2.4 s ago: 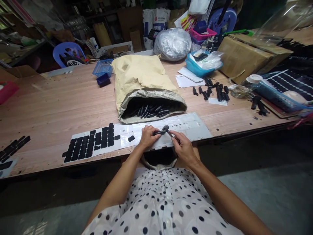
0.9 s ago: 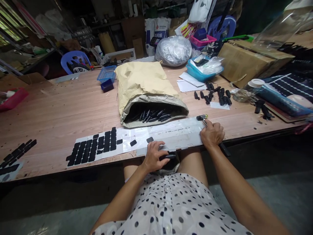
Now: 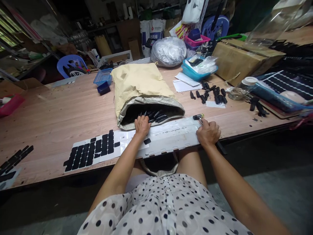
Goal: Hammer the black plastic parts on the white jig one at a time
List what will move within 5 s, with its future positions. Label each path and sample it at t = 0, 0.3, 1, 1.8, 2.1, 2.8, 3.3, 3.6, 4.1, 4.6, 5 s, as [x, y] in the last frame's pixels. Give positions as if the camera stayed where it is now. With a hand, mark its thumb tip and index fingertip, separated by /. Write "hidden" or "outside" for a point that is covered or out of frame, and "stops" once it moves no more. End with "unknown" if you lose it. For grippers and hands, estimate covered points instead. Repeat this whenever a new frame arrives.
small hammer: [203, 127] [204, 127] [200, 127] [172, 141] [192, 130] [207, 126] [206, 126] [206, 126] [206, 127] [185, 136] [172, 140]
black plastic part: [145, 116] [150, 123] [161, 135] [161, 136] [162, 134] [165, 157] hidden hidden hidden hidden hidden
black plastic part: hidden hidden hidden hidden hidden hidden [141, 117] [140, 116] [160, 136] stops
left hand: [150, 123]/[150, 122] [148, 126]/[149, 125] [159, 138]/[160, 135] [161, 138]/[162, 135] [161, 136]/[162, 135] [167, 155]/[166, 154] [143, 120]/[143, 120] [139, 119]/[139, 119] [158, 139]/[159, 137] [159, 139]/[161, 135] [159, 138]/[162, 134]
right hand: [202, 126]/[200, 121] [201, 126]/[199, 120] [196, 128]/[194, 120] [172, 142]/[166, 135] [190, 130]/[186, 123] [204, 125]/[203, 120] [203, 125]/[202, 120] [203, 125]/[202, 120] [203, 125]/[201, 120] [183, 135]/[179, 129] [171, 141]/[165, 135]

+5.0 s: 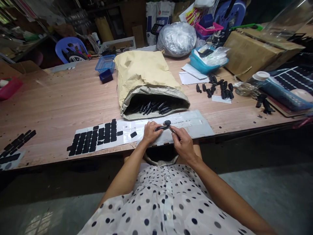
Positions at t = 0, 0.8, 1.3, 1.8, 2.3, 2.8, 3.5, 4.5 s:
small hammer: [174, 133] [199, 120] [208, 120] [207, 120] [206, 120] [206, 120] [172, 133] [208, 117]
black plastic part: hidden hidden hidden hidden [146, 108] [159, 127] [159, 128] [163, 128]
left hand: [161, 130]/[163, 127] [161, 130]/[163, 127] [162, 132]/[162, 131] [166, 157]/[167, 153] [147, 109]/[146, 109] [157, 129]/[157, 128] [160, 130]/[160, 128] [163, 129]/[162, 128]
right hand: [173, 133]/[167, 127] [197, 120]/[193, 114] [205, 119]/[204, 114] [205, 120]/[204, 115] [203, 120]/[203, 115] [203, 119]/[203, 114] [171, 133]/[166, 126] [206, 117]/[203, 112]

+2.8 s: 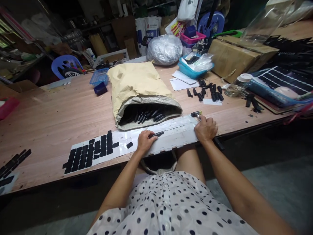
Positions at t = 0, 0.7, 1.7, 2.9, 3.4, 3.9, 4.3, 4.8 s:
small hammer: [202, 123] [168, 140] [203, 120] [208, 120] [207, 121] [206, 121] [204, 121] [203, 123]
left hand: [155, 136]/[154, 135] [157, 137]/[157, 135] [160, 136]/[159, 135] [166, 173]/[168, 173] [160, 168]/[163, 168] [164, 172]/[164, 171] [163, 138]/[163, 135] [153, 113]/[153, 112]
right hand: [199, 123]/[198, 117] [167, 139]/[163, 133] [201, 120]/[198, 115] [205, 122]/[204, 116] [204, 123]/[203, 116] [202, 122]/[202, 116] stops

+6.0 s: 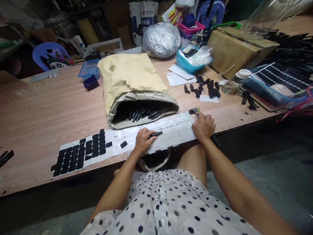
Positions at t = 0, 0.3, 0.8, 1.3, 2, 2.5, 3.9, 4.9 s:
small hammer: [200, 119] [199, 119] [196, 123] [163, 138] [196, 118] [199, 119] [200, 118] [177, 132]
black plastic part: hidden hidden hidden hidden hidden hidden [139, 123] [157, 134]
left hand: [154, 137]/[156, 132] [155, 139]/[154, 132] [155, 137]/[155, 134] [156, 136]/[154, 135] [155, 136]/[155, 135] [157, 139]/[158, 138] [140, 125]/[140, 124] [156, 137]/[156, 134]
right hand: [198, 120]/[197, 114] [197, 120]/[196, 114] [192, 124]/[190, 118] [164, 140]/[157, 133] [194, 120]/[191, 113] [197, 119]/[195, 113] [197, 118]/[196, 112] [176, 132]/[173, 126]

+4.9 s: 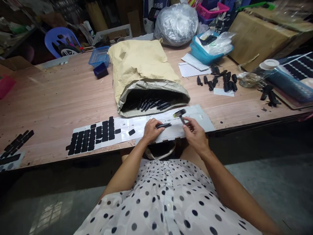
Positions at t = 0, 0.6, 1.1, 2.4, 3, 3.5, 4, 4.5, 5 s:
small hammer: [185, 124] [174, 130] [204, 113] [210, 113] [210, 114] [211, 113] [177, 129] [175, 129] [191, 122]
black plastic part: hidden hidden hidden hidden [141, 107] [160, 127] stops
left hand: [162, 128]/[162, 126] [162, 127]/[162, 126] [161, 127]/[161, 126] [156, 128]/[159, 127] [141, 110]/[140, 110] [161, 129]/[162, 126] stops
right hand: [184, 124]/[181, 118] [174, 131]/[166, 123] [202, 114]/[199, 106] [208, 113]/[207, 108] [208, 113]/[208, 108] [209, 113]/[208, 107] [177, 130]/[172, 124] [175, 130]/[168, 124] [189, 122]/[184, 115]

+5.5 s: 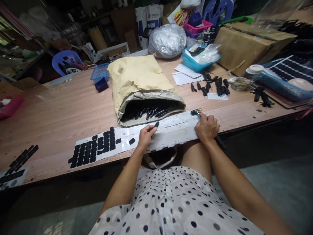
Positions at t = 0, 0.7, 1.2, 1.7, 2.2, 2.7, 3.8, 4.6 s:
small hammer: [202, 121] [202, 120] [203, 120] [203, 120] [202, 121] [201, 121] [183, 134] [202, 119]
black plastic part: [155, 127] [155, 135] [158, 143] hidden hidden hidden hidden hidden
black plastic part: hidden hidden hidden hidden [147, 113] [152, 129] [163, 131] [163, 132]
left hand: [158, 128]/[157, 129] [155, 134]/[156, 134] [158, 141]/[161, 142] [162, 161]/[161, 160] [147, 115]/[148, 114] [150, 132]/[151, 129] [164, 133]/[163, 131] [164, 133]/[163, 131]
right hand: [199, 121]/[198, 116] [200, 121]/[198, 115] [200, 120]/[199, 115] [200, 120]/[199, 115] [199, 120]/[198, 115] [199, 121]/[198, 115] [180, 135]/[178, 128] [201, 120]/[198, 115]

